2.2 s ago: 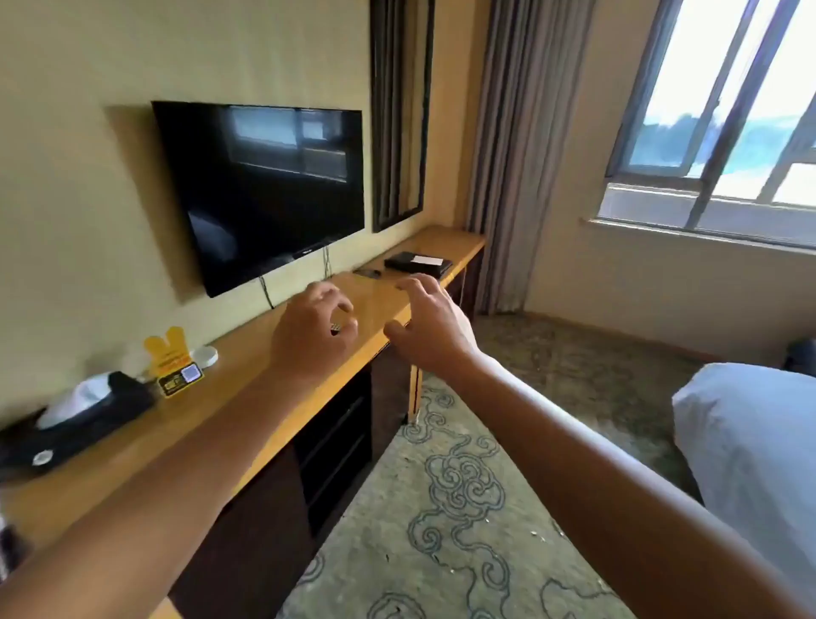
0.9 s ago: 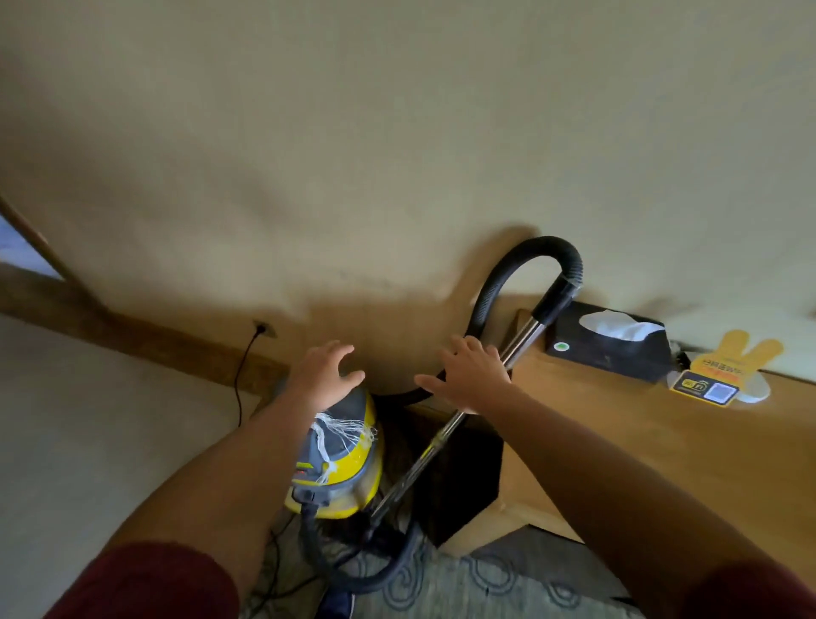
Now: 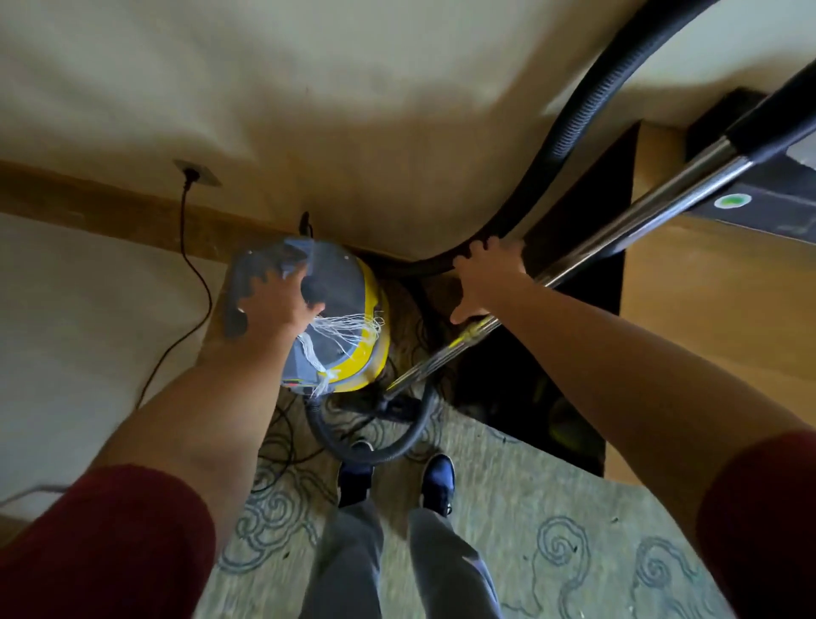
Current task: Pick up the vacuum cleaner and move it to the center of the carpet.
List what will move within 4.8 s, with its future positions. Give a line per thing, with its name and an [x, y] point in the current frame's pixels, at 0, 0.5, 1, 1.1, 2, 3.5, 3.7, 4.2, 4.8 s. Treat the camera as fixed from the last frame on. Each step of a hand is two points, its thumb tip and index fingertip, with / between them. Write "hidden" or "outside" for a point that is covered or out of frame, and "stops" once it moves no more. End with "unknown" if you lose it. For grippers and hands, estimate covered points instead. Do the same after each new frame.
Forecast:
yellow and grey vacuum cleaner canister: [321, 319] [316, 322] [312, 320] [309, 321] [290, 351] [342, 559] [325, 595] outside outside
metal vacuum wand with floor nozzle and hose: [523, 296] [497, 317] [487, 348] [485, 360] [500, 559] outside outside outside outside
left hand: [327, 306]/[301, 268] [307, 304]/[278, 302] [304, 280]/[298, 308] [297, 274]/[296, 310] [255, 316]/[263, 342] outside outside outside outside
right hand: [454, 323]/[462, 262] [486, 317]/[500, 299] [487, 348]/[498, 348] [482, 362]/[494, 361] [497, 581]/[511, 554] outside outside outside outside

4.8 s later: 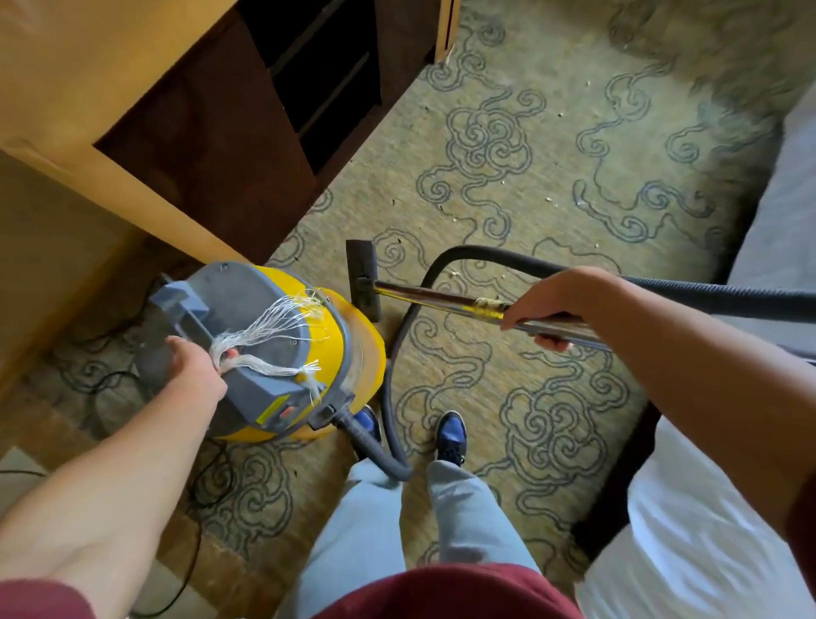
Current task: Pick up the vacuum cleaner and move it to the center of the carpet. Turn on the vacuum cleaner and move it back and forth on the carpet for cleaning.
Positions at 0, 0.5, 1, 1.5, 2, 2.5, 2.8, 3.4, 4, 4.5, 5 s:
yellow and grey vacuum cleaner canister: [268, 354] [237, 352] [228, 321] stops
metal vacuum wand with floor nozzle and hose: [504, 314] [422, 281] [393, 280] [405, 274] [469, 271] [634, 275] [722, 342] outside outside outside [532, 513]
left hand: [169, 338]/[196, 348] [156, 324]/[185, 344] [170, 295]/[187, 307] [180, 292]/[155, 291] [322, 267]/[319, 248] [589, 269]/[534, 292] [655, 269]/[599, 320] [686, 488]/[663, 487] [648, 603]/outside [501, 504]/[493, 531] [339, 406]/[326, 384]
right hand: [503, 331]/[535, 339] [426, 294]/[451, 301] [406, 298]/[416, 299] [414, 295]/[429, 295] [485, 296]/[493, 294] [652, 297]/[693, 329] [748, 380]/[768, 406] outside outside outside [535, 574]/[548, 554]

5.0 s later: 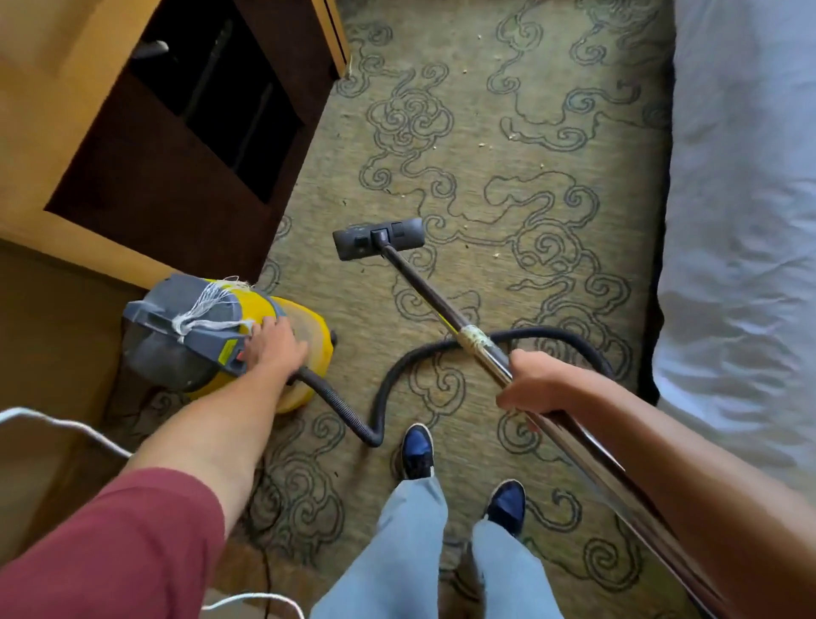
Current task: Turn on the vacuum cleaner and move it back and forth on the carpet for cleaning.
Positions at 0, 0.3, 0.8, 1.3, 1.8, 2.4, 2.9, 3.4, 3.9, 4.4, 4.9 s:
metal vacuum wand with floor nozzle and hose: [485, 351] [461, 350] [441, 339] [420, 334] [412, 337] [417, 339] [436, 329] [528, 337] [579, 394] [441, 401] [448, 431]
left hand: [302, 342]/[287, 330] [245, 345]/[208, 320] [254, 349]/[217, 314] [256, 354]/[232, 325] [245, 363]/[211, 331] [245, 363]/[212, 333] [314, 308]/[289, 289] [461, 294]/[432, 304] [575, 334]/[575, 354] [461, 352]/[457, 359] [467, 389]/[466, 396]
right hand: [503, 401]/[514, 383] [479, 389]/[488, 373] [455, 378]/[465, 362] [435, 368]/[445, 354] [422, 369]/[432, 354] [427, 370]/[436, 357] [448, 364]/[456, 354] [547, 389]/[554, 373] [614, 490]/[622, 421] [425, 526]/[455, 441] [440, 555]/[458, 535]

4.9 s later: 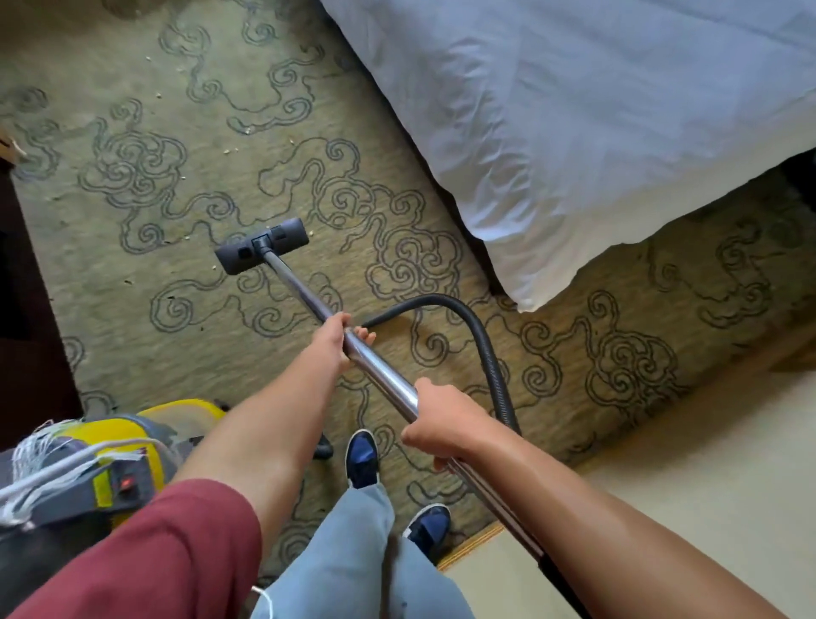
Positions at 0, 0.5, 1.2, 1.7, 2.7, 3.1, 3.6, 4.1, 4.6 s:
metal vacuum wand with floor nozzle and hose: [360, 351] [353, 353] [381, 338] [345, 280] [280, 122] [256, 54] [231, 11] outside outside
left hand: [354, 318]/[357, 324] [366, 340]/[363, 353] [388, 326]/[392, 340] [356, 274]/[356, 283] [295, 129]/[296, 139] [271, 68]/[272, 76] [247, 26]/[250, 36] outside outside
right hand: [415, 425]/[418, 403] [408, 413]/[410, 400] [421, 384]/[428, 380] [365, 315]/[376, 320] [286, 131]/[305, 146] [259, 54]/[273, 67] [235, 8]/[250, 22] outside outside

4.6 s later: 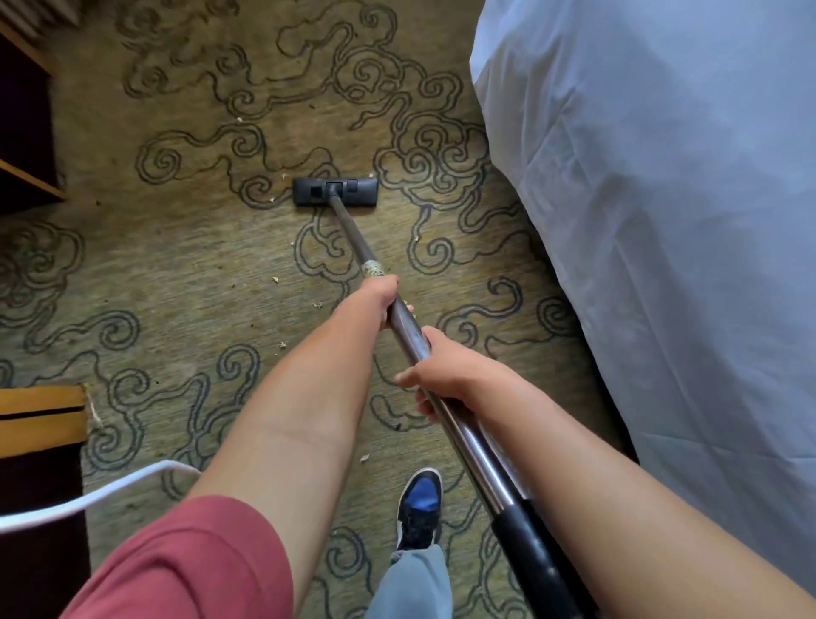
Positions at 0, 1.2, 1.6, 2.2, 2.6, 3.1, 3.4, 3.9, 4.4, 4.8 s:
metal vacuum wand with floor nozzle and hose: [383, 288] [633, 606] [564, 477] [444, 193] [397, 93] outside outside outside outside [274, 31]
left hand: [396, 280]/[393, 291] [604, 555]/[606, 550] [543, 441]/[547, 445] [453, 210]/[449, 210] [428, 139]/[428, 134] [388, 32]/[389, 25] outside outside [272, 11]/[271, 18] [320, 77]/[320, 85]
right hand: [397, 377]/[413, 350] outside outside/[651, 588] [516, 277]/[497, 235] [452, 151]/[436, 120] [399, 9]/[396, 5] outside outside outside [332, 39]/[325, 36]

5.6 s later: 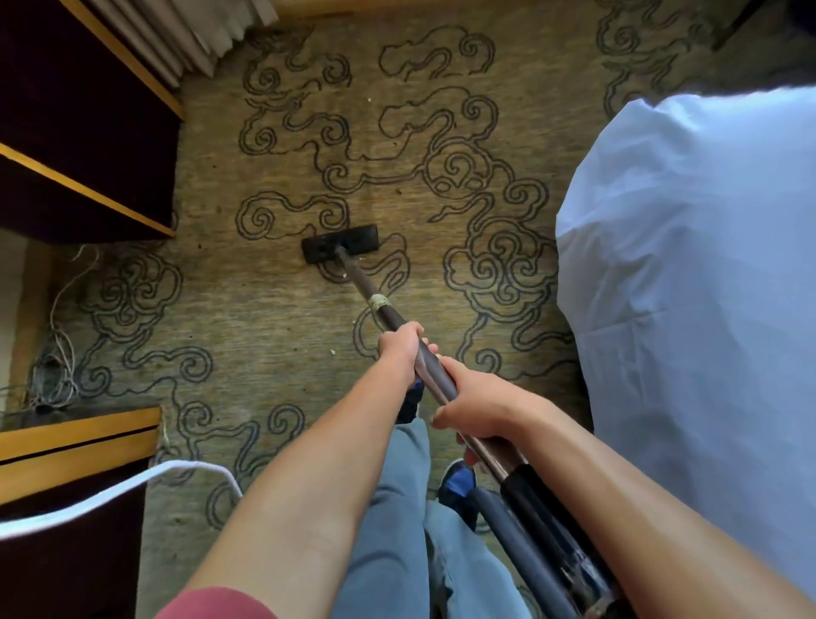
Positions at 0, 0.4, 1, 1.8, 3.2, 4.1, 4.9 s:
metal vacuum wand with floor nozzle and hose: [391, 320] [351, 243] [315, 189] [401, 403] [333, 247] [306, 186] [379, 424]
left hand: [422, 338]/[418, 340] [380, 262]/[374, 261] [345, 214]/[343, 214] [442, 405]/[440, 406] [365, 258]/[367, 262] [334, 200]/[336, 210] [417, 416]/[429, 427]
right hand: [438, 416]/[432, 360] [380, 308]/[387, 286] [344, 243]/[346, 230] [482, 558]/[465, 457] [360, 305]/[366, 292] [333, 240]/[344, 224] [444, 541]/[442, 476]

